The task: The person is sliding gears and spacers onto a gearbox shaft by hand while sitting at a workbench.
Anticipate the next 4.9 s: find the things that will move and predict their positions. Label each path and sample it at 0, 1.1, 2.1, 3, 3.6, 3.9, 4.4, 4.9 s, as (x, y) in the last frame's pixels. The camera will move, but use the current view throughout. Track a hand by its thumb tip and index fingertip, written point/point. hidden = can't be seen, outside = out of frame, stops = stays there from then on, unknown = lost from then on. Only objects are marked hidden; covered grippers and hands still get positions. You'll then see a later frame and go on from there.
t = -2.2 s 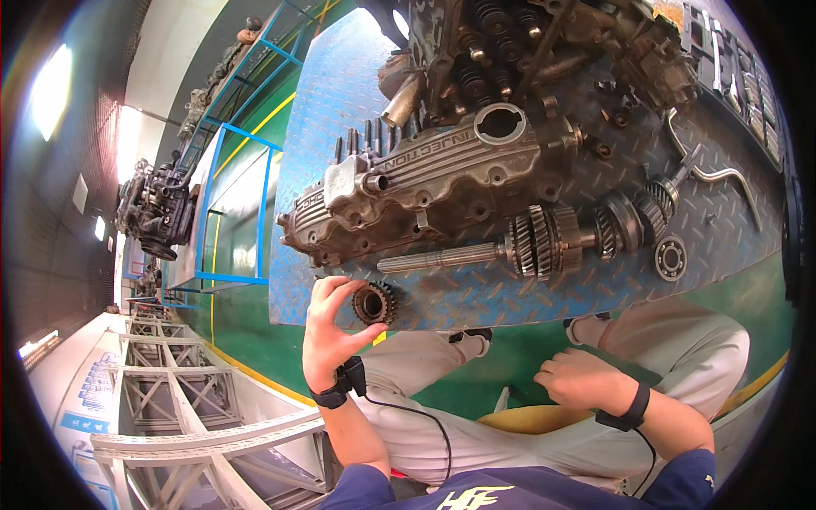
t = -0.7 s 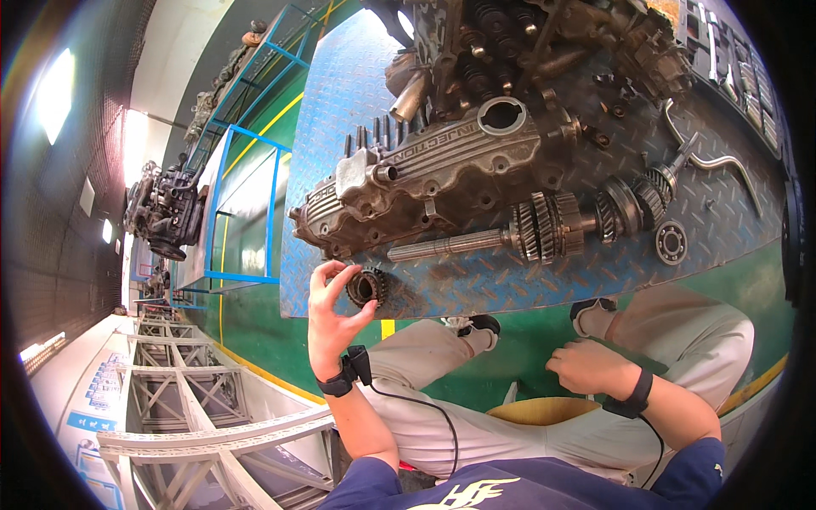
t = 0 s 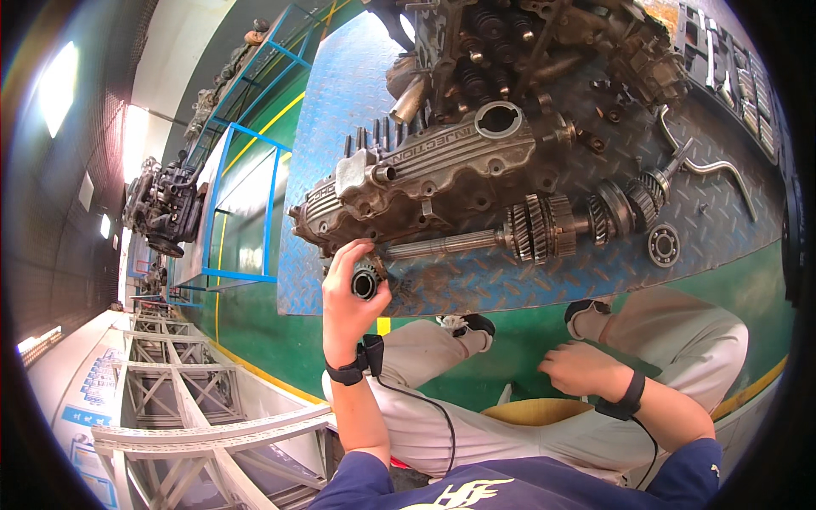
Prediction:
small helical gear: (366, 282) (365, 286) (365, 286) (365, 286) (355, 277) (365, 268) (388, 259) (403, 260)
left hand: (380, 280)/(368, 243) (496, 264)/(503, 215) (510, 260)/(507, 203) (387, 314)/(356, 259) (375, 300)/(350, 253) (385, 294)/(356, 238) (399, 283)/(376, 230) (413, 281)/(399, 231)

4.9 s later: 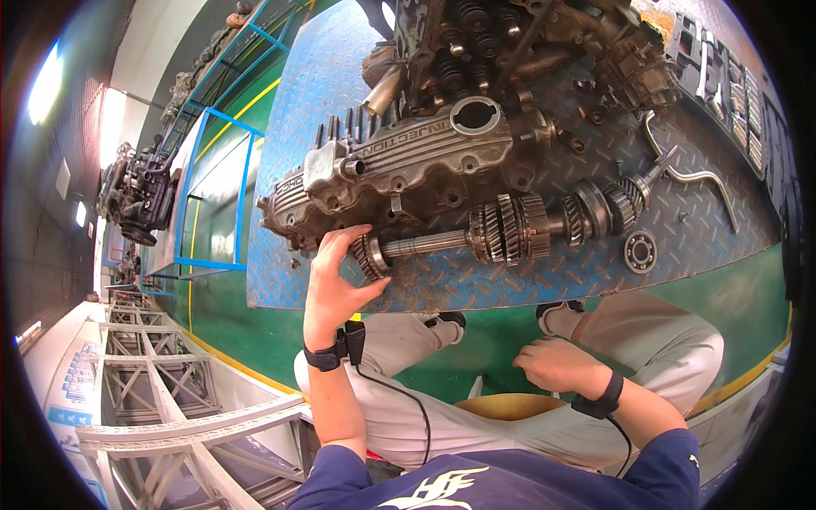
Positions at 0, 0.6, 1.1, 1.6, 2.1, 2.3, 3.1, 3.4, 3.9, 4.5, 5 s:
small helical gear: (370, 256) (434, 253) (446, 250) (458, 248) (470, 245) (465, 248) (447, 246) stops
short input shaft with gear: (640, 187) (640, 187) (640, 187) (640, 187) (640, 187) (640, 187) (622, 190) (617, 195) (622, 198) (613, 199) (614, 198)
left hand: (380, 277)/(367, 226) (439, 268)/(428, 216) (478, 260)/(472, 216) (474, 257)/(470, 211) (474, 273)/(466, 211) (471, 275)/(463, 209) (446, 280)/(434, 217) stops
right hand: (529, 370)/(526, 365) (541, 365)/(531, 360) (546, 364)/(532, 358) (544, 367)/(529, 360) (575, 351)/(556, 336) (651, 237)/(638, 189) (634, 196)/(613, 153) (624, 213)/(617, 161) (619, 224)/(619, 171) (611, 225)/(609, 174) (623, 220)/(608, 163)

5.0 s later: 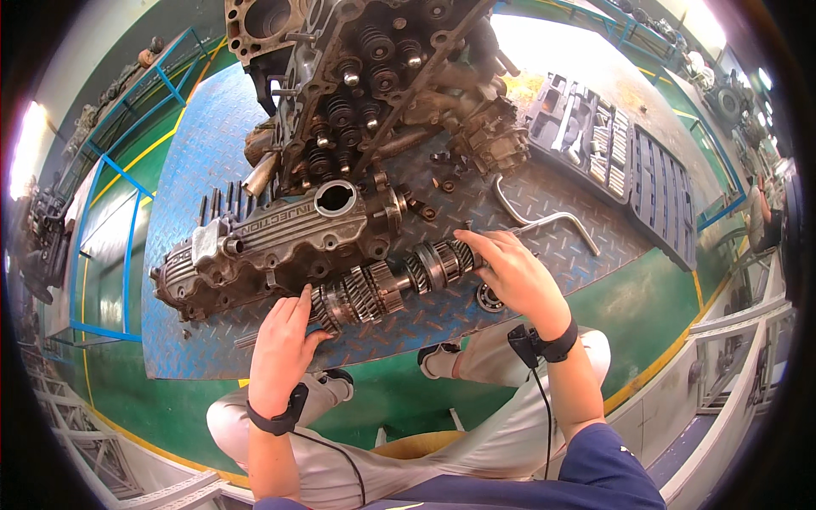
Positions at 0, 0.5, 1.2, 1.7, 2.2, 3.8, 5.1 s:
short input shaft with gear: (469, 254) (461, 254) (463, 252) (452, 251) (474, 241) stops
ball bearing: (490, 297) (490, 297) (490, 297) (490, 297) (490, 297) (542, 256) (505, 280)
left hand: (326, 336)/(309, 284) (320, 337)/(309, 285) (305, 331)/(305, 287) (312, 328)/(305, 287) (314, 335)/(303, 283) (308, 345)/(296, 295) (300, 341)/(288, 298)
right hand: (481, 270)/(462, 225) (481, 262)/(456, 230) (476, 268)/(449, 229) (468, 265)/(449, 228) (548, 237)/(531, 210) (535, 269)/(543, 233) (498, 296)/(504, 259)

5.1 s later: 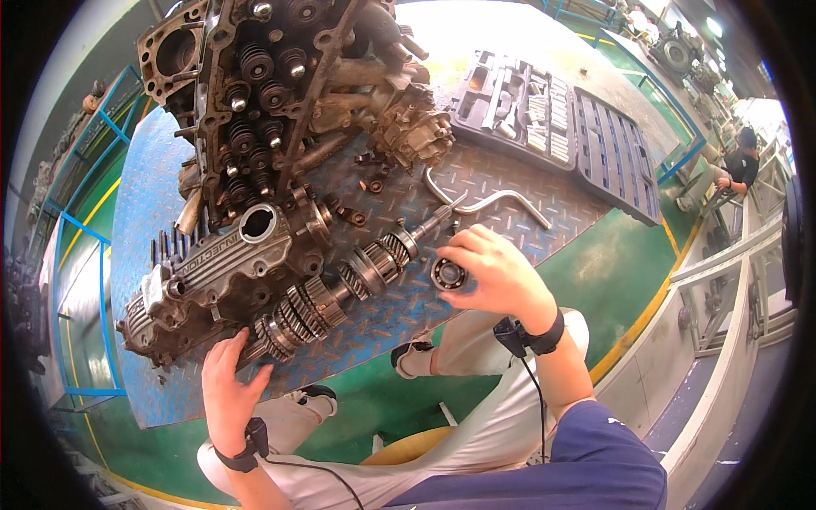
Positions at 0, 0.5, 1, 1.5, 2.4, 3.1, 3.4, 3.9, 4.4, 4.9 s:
small helical gear: (273, 338) (273, 338) (273, 338) (274, 338) (275, 335) (257, 348) (238, 353) stops
long splined gearbox shaft with gears: (303, 314) (306, 314) (317, 307) (319, 309) (315, 310) (299, 325) (278, 333) (271, 337) stops
short input shaft with gear: (409, 240) (409, 240) (421, 235) (426, 235) (428, 246) (414, 265) (397, 278) (391, 284) (385, 279) (376, 284)
dark splined hub ring: hidden hidden hidden (369, 263) (378, 267) (361, 292) (338, 304) (345, 301) (352, 293) (349, 294)
left hand: (262, 368)/(241, 328) (259, 367)/(242, 339) (259, 372)/(240, 348) (265, 365)/(248, 345) (264, 355)/(256, 335) (248, 363)/(241, 345) (232, 367)/(223, 347) stops
right hand: (446, 290)/(444, 251) (435, 300)/(433, 253) (489, 209)/(467, 193) (465, 212)/(460, 196) (476, 225)/(471, 209) (467, 238)/(462, 226) (457, 258)/(453, 244) (451, 262)/(447, 247) (428, 269)/(421, 252) (388, 308)/(356, 250)

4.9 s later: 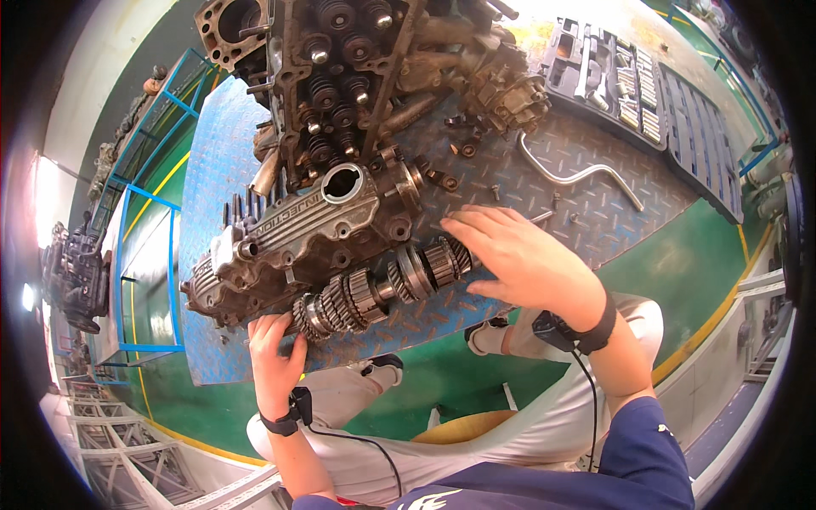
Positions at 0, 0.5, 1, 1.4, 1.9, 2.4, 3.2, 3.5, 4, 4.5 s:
long splined gearbox shaft with gears: (344, 305) (355, 299) (358, 295) (354, 298) (355, 293) (357, 297) (365, 296) stops
short input shaft with gear: (467, 254) (460, 248) (482, 232) (536, 209) (508, 219) stops
dark splined hub ring: (440, 261) (434, 261) (432, 263) (432, 263) (450, 249) (459, 245) hidden hidden hidden hidden
right hand: (475, 280)/(447, 216) (484, 263)/(462, 226) (503, 240)/(488, 207) (482, 257)/(451, 198) (468, 264)/(445, 214) (474, 261)/(455, 213) (451, 287)/(414, 233) (470, 273)/(436, 218) (454, 286)/(411, 236) (451, 287)/(411, 232)

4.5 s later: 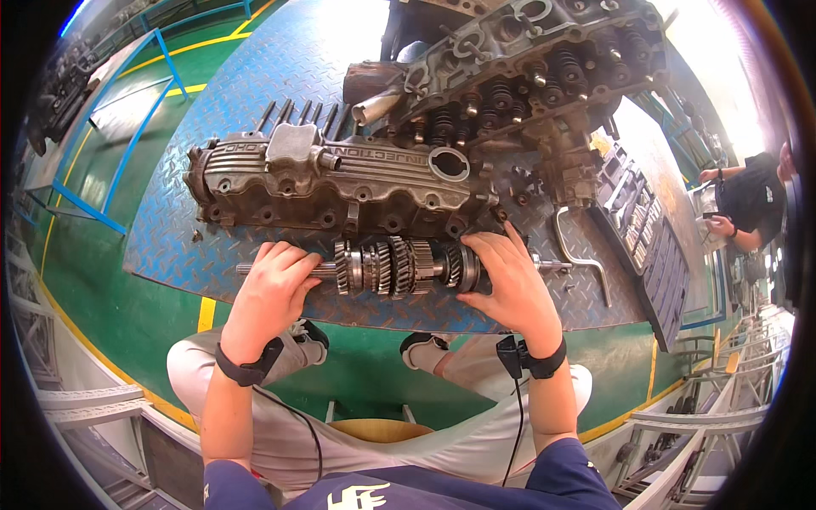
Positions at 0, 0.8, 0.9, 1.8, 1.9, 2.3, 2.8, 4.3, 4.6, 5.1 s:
long splined gearbox shaft with gears: (393, 266) (366, 268) (366, 265) (362, 265) (359, 268) (365, 268) (355, 267) (387, 264) (398, 267) (402, 265)
small round metal spacer: hidden (617, 249) (617, 249) (598, 254) (598, 253) (646, 263) (666, 278) (627, 301) stops
left hand: (315, 280)/(317, 257) (294, 280)/(300, 256) (292, 281)/(298, 257) (285, 283)/(290, 257) (284, 285)/(288, 259) (290, 284)/(293, 256) (282, 281)/(285, 258) (317, 289)/(319, 232) (340, 295)/(347, 226) (345, 288)/(354, 233)
right hand: (464, 295)/(466, 236) (455, 302)/(466, 228) (457, 301)/(471, 227) (590, 256)/(597, 241) (595, 256)/(601, 243) (634, 272)/(646, 245) (677, 291)/(661, 257) (561, 348)/(560, 308) (491, 325)/(496, 257) (448, 303)/(444, 228)

